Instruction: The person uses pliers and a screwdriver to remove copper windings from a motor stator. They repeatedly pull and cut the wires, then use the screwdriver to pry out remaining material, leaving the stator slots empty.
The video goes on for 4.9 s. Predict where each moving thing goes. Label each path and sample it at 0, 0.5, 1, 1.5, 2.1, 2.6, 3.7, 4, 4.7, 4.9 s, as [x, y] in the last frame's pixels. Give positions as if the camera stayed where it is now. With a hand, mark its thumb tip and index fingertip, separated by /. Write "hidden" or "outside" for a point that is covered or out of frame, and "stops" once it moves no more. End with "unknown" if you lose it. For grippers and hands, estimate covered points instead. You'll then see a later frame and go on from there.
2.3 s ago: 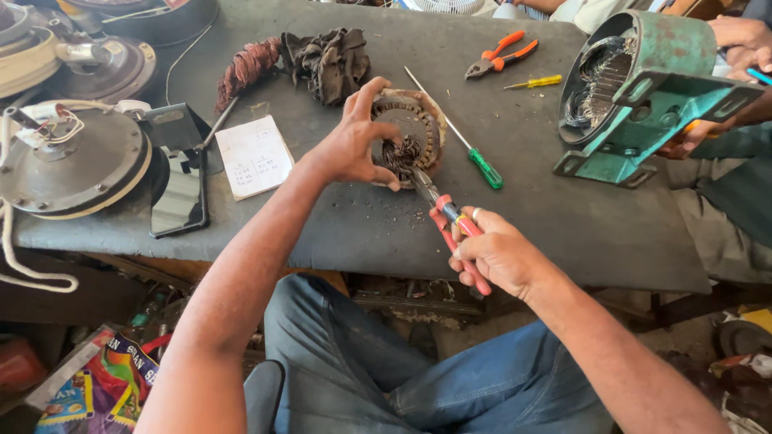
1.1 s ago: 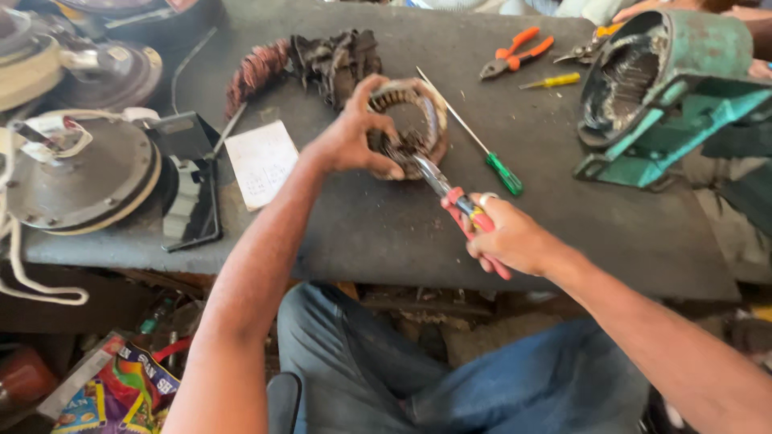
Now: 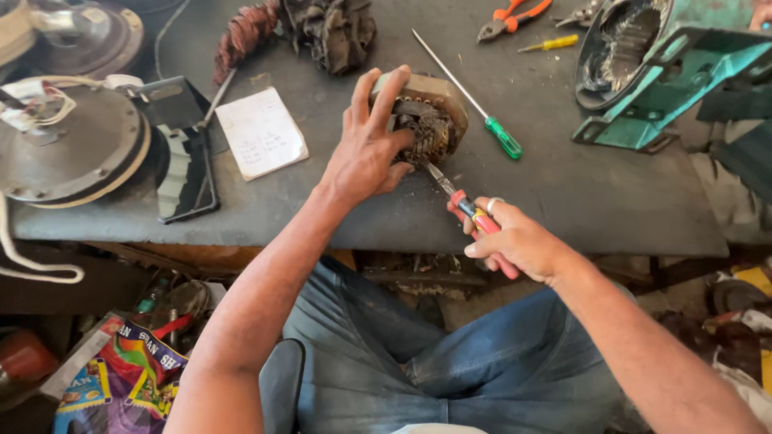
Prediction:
small motor stator with burnt copper windings: [422, 118] [423, 114] [421, 108] [424, 108] [426, 107] [435, 104] [433, 93] [431, 94] [427, 89] [432, 95]
red-handled combination pliers: [467, 211] [576, 161] [586, 158] stops
long green-handled screwdriver: [469, 98] [469, 98] [512, 124] [536, 219] [544, 208] [582, 202] [600, 190] [575, 184] [479, 214] [483, 221]
left hand: [403, 175]/[405, 149] [403, 164]/[402, 144] [429, 168]/[407, 143] [434, 161]/[409, 139] [434, 158]/[411, 139] [415, 145]/[414, 142] [406, 142]/[416, 132] [410, 145]/[415, 131] [411, 148]/[414, 112] [411, 153]/[416, 115]
right hand: [474, 251]/[471, 226] [559, 182]/[577, 154] [549, 171]/[548, 143] [596, 285]/[593, 250] [614, 268]/[606, 231] [683, 257]/[659, 219] [688, 223]/[661, 208] [641, 226]/[613, 196] [507, 274]/[505, 244] [505, 256]/[488, 232]

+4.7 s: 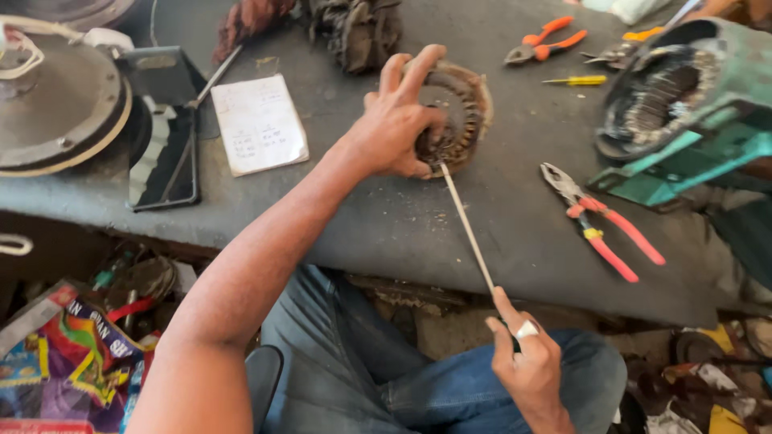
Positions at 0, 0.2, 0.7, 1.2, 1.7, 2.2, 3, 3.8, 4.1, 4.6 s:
small motor stator with burnt copper windings: [449, 118] [453, 126] [445, 146] [439, 147] [435, 162] [440, 145] [440, 153] [442, 144] stops
red-handled combination pliers: [591, 215] [591, 215] [591, 215] [591, 215] [575, 224] [511, 313] [471, 259] [461, 242] [483, 233] [465, 232]
long green-handled screwdriver: [479, 259] [482, 268] [476, 246] [578, 293] [523, 181] stops
left hand: [420, 175]/[431, 139] [419, 181]/[433, 144] [426, 201]/[433, 169] [420, 198]/[424, 174] [455, 155]/[421, 117] [431, 117]/[448, 104] [414, 161]/[429, 164] [433, 136]/[426, 140] [428, 146]/[426, 150] [437, 136]/[451, 104]
right hand: [497, 326]/[501, 295] [499, 310]/[485, 279] [481, 240]/[485, 248] [582, 345]/[586, 303] [580, 248]/[595, 238] [535, 345]/[514, 328] [505, 296]/[472, 278] [464, 286]/[468, 268] [500, 253]/[481, 247] [457, 263]/[458, 248]

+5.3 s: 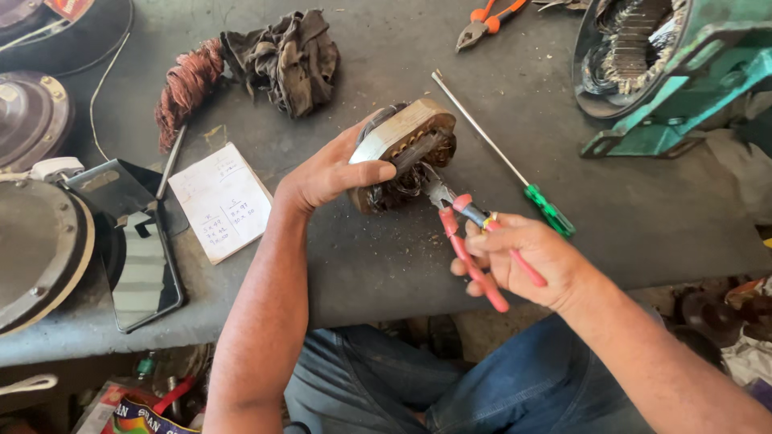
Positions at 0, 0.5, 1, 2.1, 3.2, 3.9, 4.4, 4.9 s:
small motor stator with burnt copper windings: [404, 152] [402, 151] [406, 152] [399, 162] [402, 140] [400, 129] [410, 120] [404, 136]
red-handled combination pliers: [464, 221] [455, 216] [451, 209] [438, 236] [458, 225] [448, 206] [440, 180] [450, 204]
left hand: [387, 174]/[398, 112] [385, 175]/[400, 110] [382, 184]/[402, 117] [387, 222]/[404, 194] [389, 205]/[398, 184] [382, 190]/[397, 175] [386, 192]/[398, 170] [380, 188]/[393, 179]
right hand: [475, 239]/[463, 230] [472, 245]/[459, 214] [475, 241]/[465, 213] [448, 273]/[442, 251] [473, 234]/[463, 231] [441, 226]/[439, 208] [465, 228]/[459, 202] [467, 219]/[446, 209]

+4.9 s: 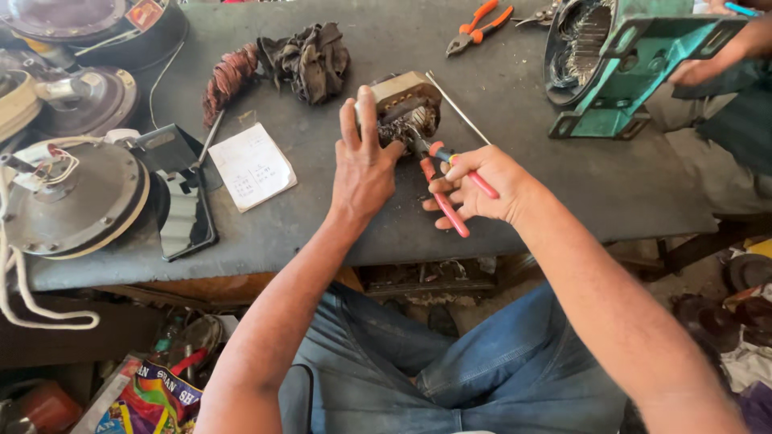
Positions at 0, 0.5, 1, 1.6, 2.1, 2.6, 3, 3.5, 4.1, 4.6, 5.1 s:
red-handled combination pliers: [439, 166] [422, 163] [425, 161] [441, 185] [436, 178] [425, 157] [420, 165] [408, 160] [482, 194] [489, 201] [436, 179]
left hand: [384, 154]/[394, 146] [386, 157]/[394, 142] [378, 157]/[395, 140] [372, 159]/[391, 140] [377, 157]/[392, 143] [380, 154]/[392, 141] [375, 160]/[391, 134] [387, 154]/[395, 139] [401, 169]/[391, 142] stops
right hand: [452, 177]/[436, 172] [434, 185]/[435, 173] [427, 190]/[428, 180] [455, 219]/[447, 189] [464, 183]/[450, 185] [435, 160]/[427, 159] [438, 204]/[430, 180] [405, 188]/[413, 184] [497, 221]/[491, 215] [532, 231]/[513, 224] [476, 209]/[457, 203]

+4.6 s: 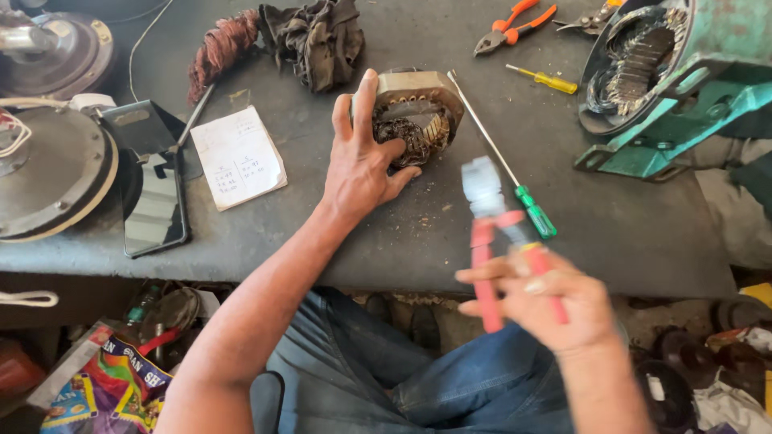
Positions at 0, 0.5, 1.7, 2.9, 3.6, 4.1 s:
red-handled combination pliers: [499, 235] [442, 205] [446, 202] [468, 199] [471, 171] [453, 178]
left hand: [410, 175]/[399, 151] [406, 174]/[401, 153] [399, 177]/[403, 150] [387, 175]/[398, 153] stops
right hand: [544, 280]/[523, 266] [484, 246]/[463, 236] [450, 231]/[450, 215] [493, 252]/[468, 220] [498, 204]/[475, 197] [466, 200]/[459, 193]

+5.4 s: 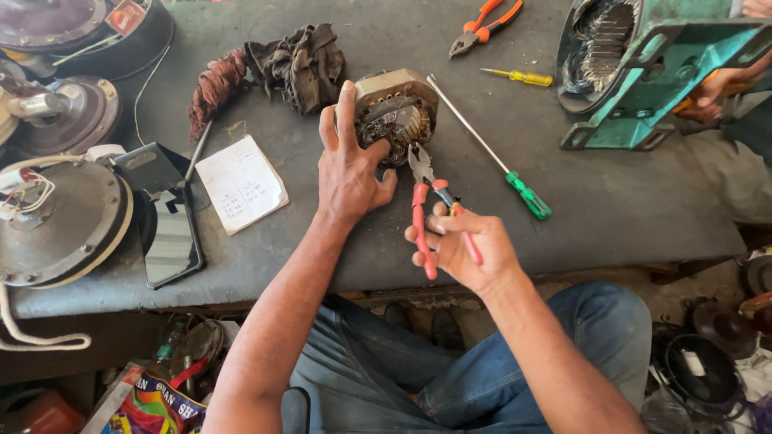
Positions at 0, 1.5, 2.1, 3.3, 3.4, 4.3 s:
small motor stator with burnt copper windings: [394, 115] [387, 111] [401, 110] [393, 111] [390, 108] [375, 99]
red-handled combination pliers: [432, 200] [492, 179] [469, 191] [434, 191] [435, 190] [425, 158]
left hand: [385, 175]/[384, 152] [391, 171]/[381, 147] [388, 169]/[382, 153] [390, 171]/[380, 152] [390, 173]/[380, 152] [389, 161]/[380, 134]
right hand: [445, 219]/[441, 213] [496, 225]/[486, 188] [477, 227]/[475, 208] [435, 215]/[437, 205] [433, 220]/[430, 196] [444, 188]/[442, 174]

